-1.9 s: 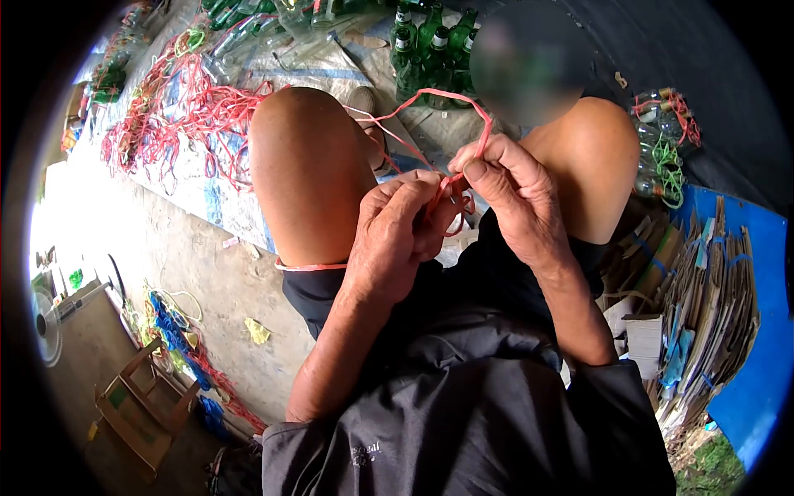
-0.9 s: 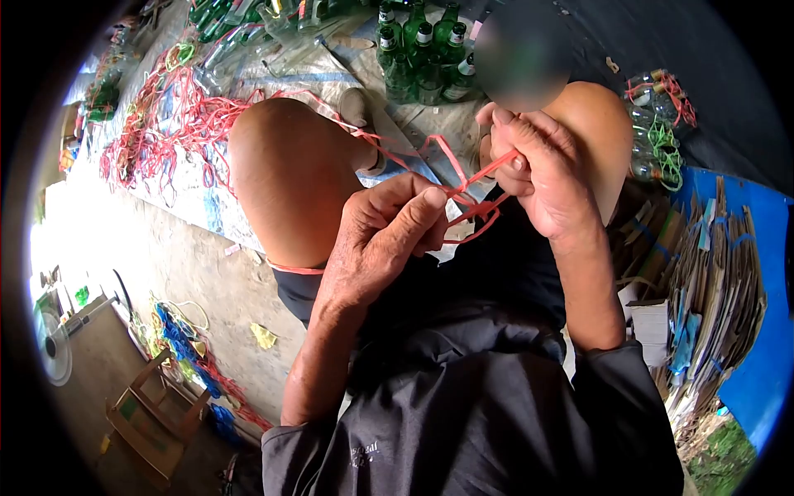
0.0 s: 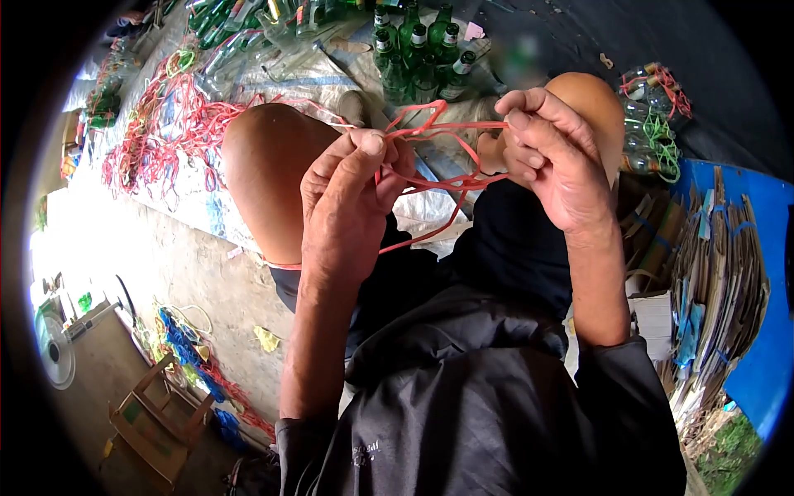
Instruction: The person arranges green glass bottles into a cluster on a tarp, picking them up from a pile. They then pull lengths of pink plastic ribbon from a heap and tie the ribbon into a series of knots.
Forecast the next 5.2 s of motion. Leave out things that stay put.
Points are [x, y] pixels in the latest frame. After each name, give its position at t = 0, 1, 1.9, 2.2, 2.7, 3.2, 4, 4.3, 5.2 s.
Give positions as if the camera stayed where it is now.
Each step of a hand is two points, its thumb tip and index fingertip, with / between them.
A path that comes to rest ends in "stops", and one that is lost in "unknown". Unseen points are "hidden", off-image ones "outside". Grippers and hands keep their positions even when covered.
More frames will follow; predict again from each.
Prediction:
length of pink plastic ribbon: [432, 128] [492, 218] [532, 207] [526, 201] [533, 204] [531, 197] [510, 193] [490, 174] [474, 166]
left hand: [368, 141]/[388, 153] [505, 243]/[506, 233] [383, 259]/[392, 250] [435, 242]/[435, 210] [513, 215]/[516, 187] [504, 194]/[509, 201] [485, 182]/[491, 197] [460, 171]/[471, 190] [443, 167]/[467, 181]
right hand: [518, 120]/[502, 109] [568, 208]/[519, 236] [624, 124]/[594, 116] [615, 121]/[580, 93] [614, 119]/[586, 105] [612, 110]/[586, 98] [583, 111]/[550, 87] [534, 178]/[525, 135] [479, 186]/[476, 161]

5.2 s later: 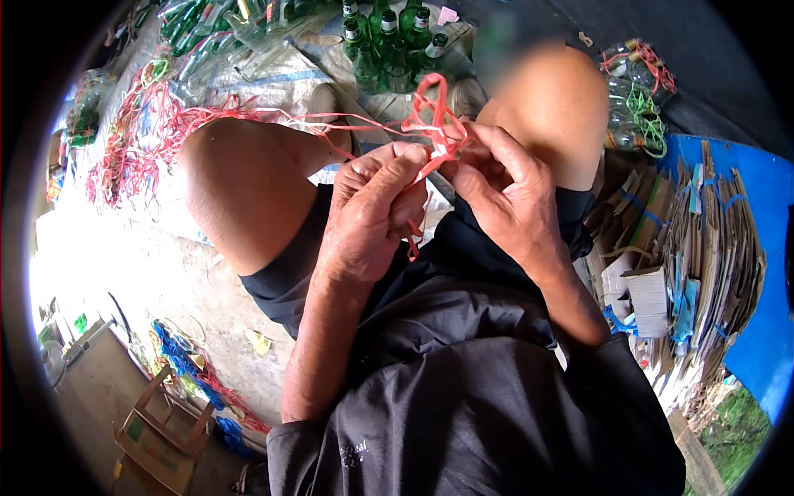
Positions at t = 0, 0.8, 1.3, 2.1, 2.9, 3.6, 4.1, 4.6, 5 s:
length of pink plastic ribbon: [443, 144] [435, 149] [419, 135] [402, 165] [432, 132] [429, 135] [412, 135] [404, 123] [374, 116]
left hand: [408, 148]/[435, 160] [413, 144]/[427, 167] [376, 145]/[389, 165] [382, 149]/[392, 173] [361, 152]/[378, 173] [333, 145]/[347, 164] [321, 141]/[339, 157] [315, 138]/[330, 155] [323, 139]/[342, 156]
right hand: [450, 165]/[446, 139] [473, 156]/[477, 159] [561, 111]/[550, 102] [448, 169]/[451, 160] [668, 128]/[657, 126] [679, 151]/[662, 174] [660, 203]/[645, 210] [661, 207]/[643, 224] [484, 244]/[492, 239]

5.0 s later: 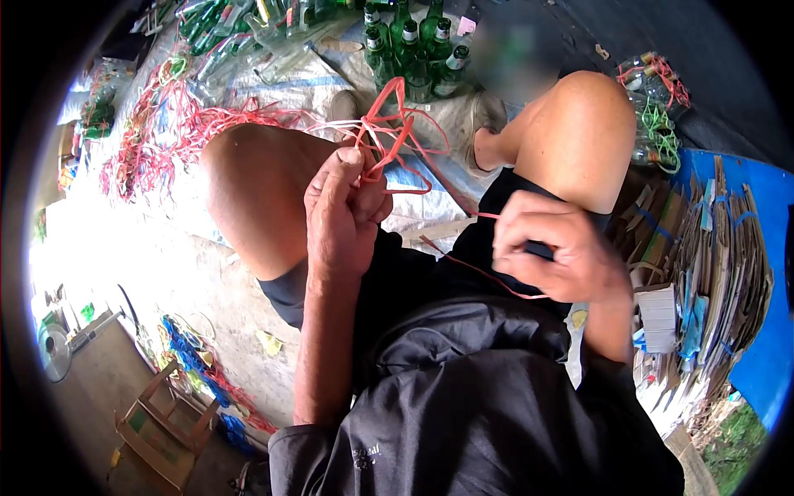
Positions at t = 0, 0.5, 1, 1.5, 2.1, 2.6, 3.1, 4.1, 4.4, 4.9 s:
length of pink plastic ribbon: [402, 133] [394, 144] [404, 136] [398, 143] [459, 149] [486, 152] [489, 128] [459, 149] [448, 146] [448, 150]
left hand: [350, 152]/[369, 170] [361, 163]/[370, 186] [370, 168]/[376, 196] [362, 179]/[368, 201] [441, 203]/[441, 213] [458, 219]/[457, 226] [470, 224]/[460, 213] [450, 154]/[459, 157] [440, 152]/[452, 158] [453, 168]/[454, 166]
right hand: [504, 262]/[512, 257] [466, 155]/[464, 138] [447, 118]/[430, 96] [469, 115]/[441, 98] [462, 165]/[459, 172] [506, 135]/[494, 142] [505, 133]/[495, 135] [474, 166]/[473, 158] [469, 171]/[467, 160] [462, 159]/[465, 152]

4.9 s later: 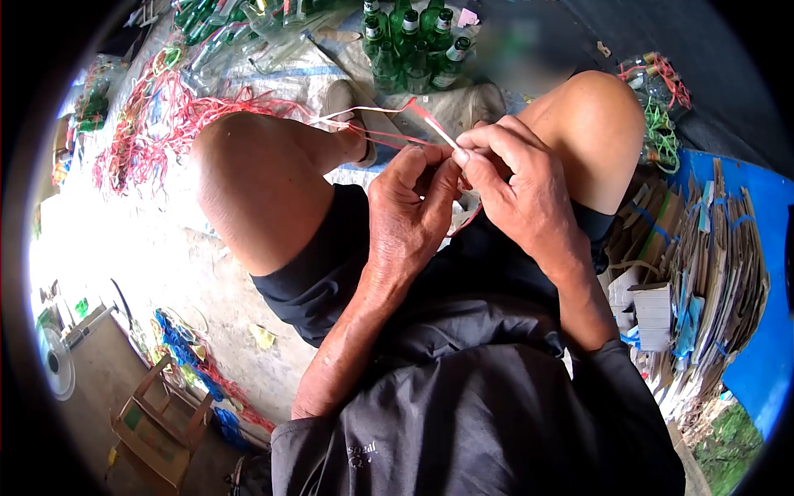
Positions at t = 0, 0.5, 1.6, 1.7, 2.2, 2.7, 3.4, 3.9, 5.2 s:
length of pink plastic ribbon: [452, 144] [463, 153] [444, 157] [444, 155] [430, 157] [438, 141] [467, 125] [473, 128] [508, 101]
left hand: [456, 163]/[456, 160] [453, 164]/[455, 168] [431, 158]/[446, 174] [433, 155]/[450, 173] [418, 157]/[438, 168] [398, 157]/[414, 166] [363, 145]/[388, 145] [360, 142]/[380, 139] [344, 104]/[379, 78]
right hand: [466, 154]/[469, 146] [471, 143]/[467, 151] [476, 148]/[468, 112] [467, 153]/[453, 118] [433, 157]/[423, 155] [503, 113]/[489, 116] [564, 127]/[552, 125] [598, 148]/[590, 150] [653, 159]/[639, 147]

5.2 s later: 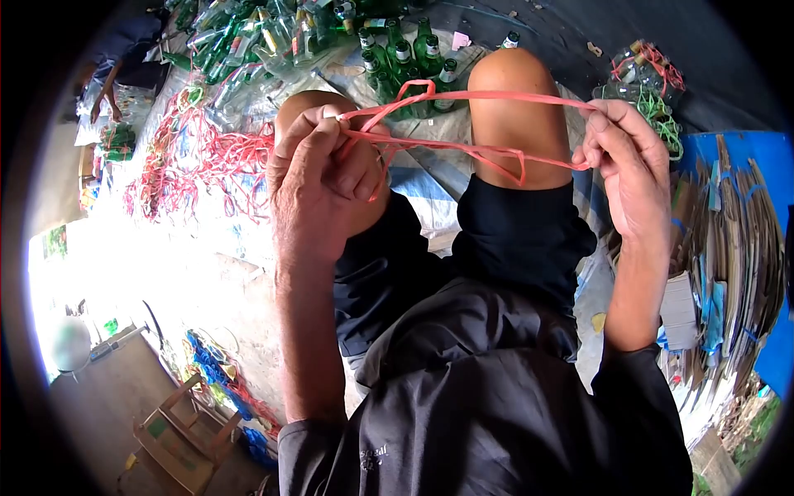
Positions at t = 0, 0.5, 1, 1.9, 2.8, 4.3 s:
length of pink plastic ribbon: [434, 95] [435, 117] [430, 126] [455, 159] [455, 171] [436, 157]
left hand: [318, 120]/[338, 99] [330, 136]/[349, 130] [306, 130]/[328, 125] [298, 140]/[318, 126] [290, 142]/[316, 132] [272, 147]/[303, 136]
right hand: [597, 116]/[583, 110] [637, 126]/[624, 120] [659, 138]/[652, 151] [688, 170]/[672, 186] [640, 195]/[637, 201] [616, 221]/[616, 220]

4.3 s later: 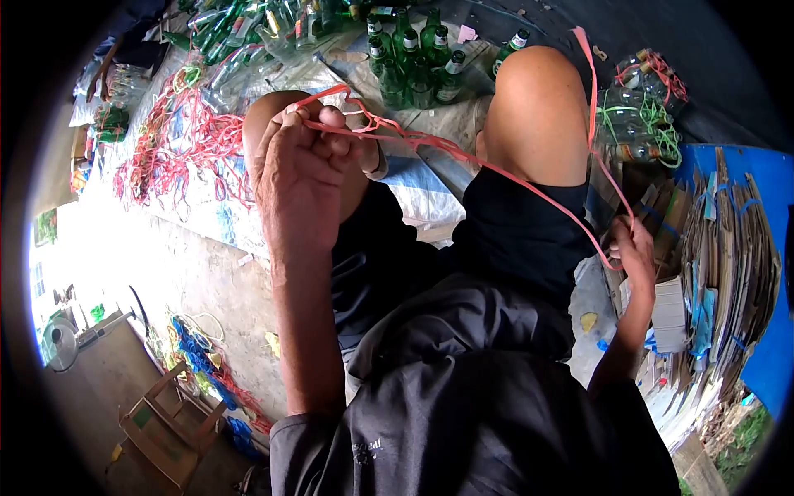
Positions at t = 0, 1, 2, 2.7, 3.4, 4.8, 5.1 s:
length of pink plastic ribbon: [447, 146] [433, 158] [453, 148] [446, 164] [483, 159] [526, 185] [525, 178]
left hand: [281, 123]/[315, 113] [284, 122]/[319, 111] [315, 120]/[350, 113] [374, 145]/[386, 147] [399, 168]/[393, 154] [269, 170]/[287, 149] [224, 170]/[239, 161]
right hand: [616, 223]/[615, 223] [658, 172]/[667, 154] [460, 195]/[476, 155] [487, 176]/[474, 195] [558, 177]/[533, 179] [537, 217]/[540, 212] [548, 215]/[555, 199]

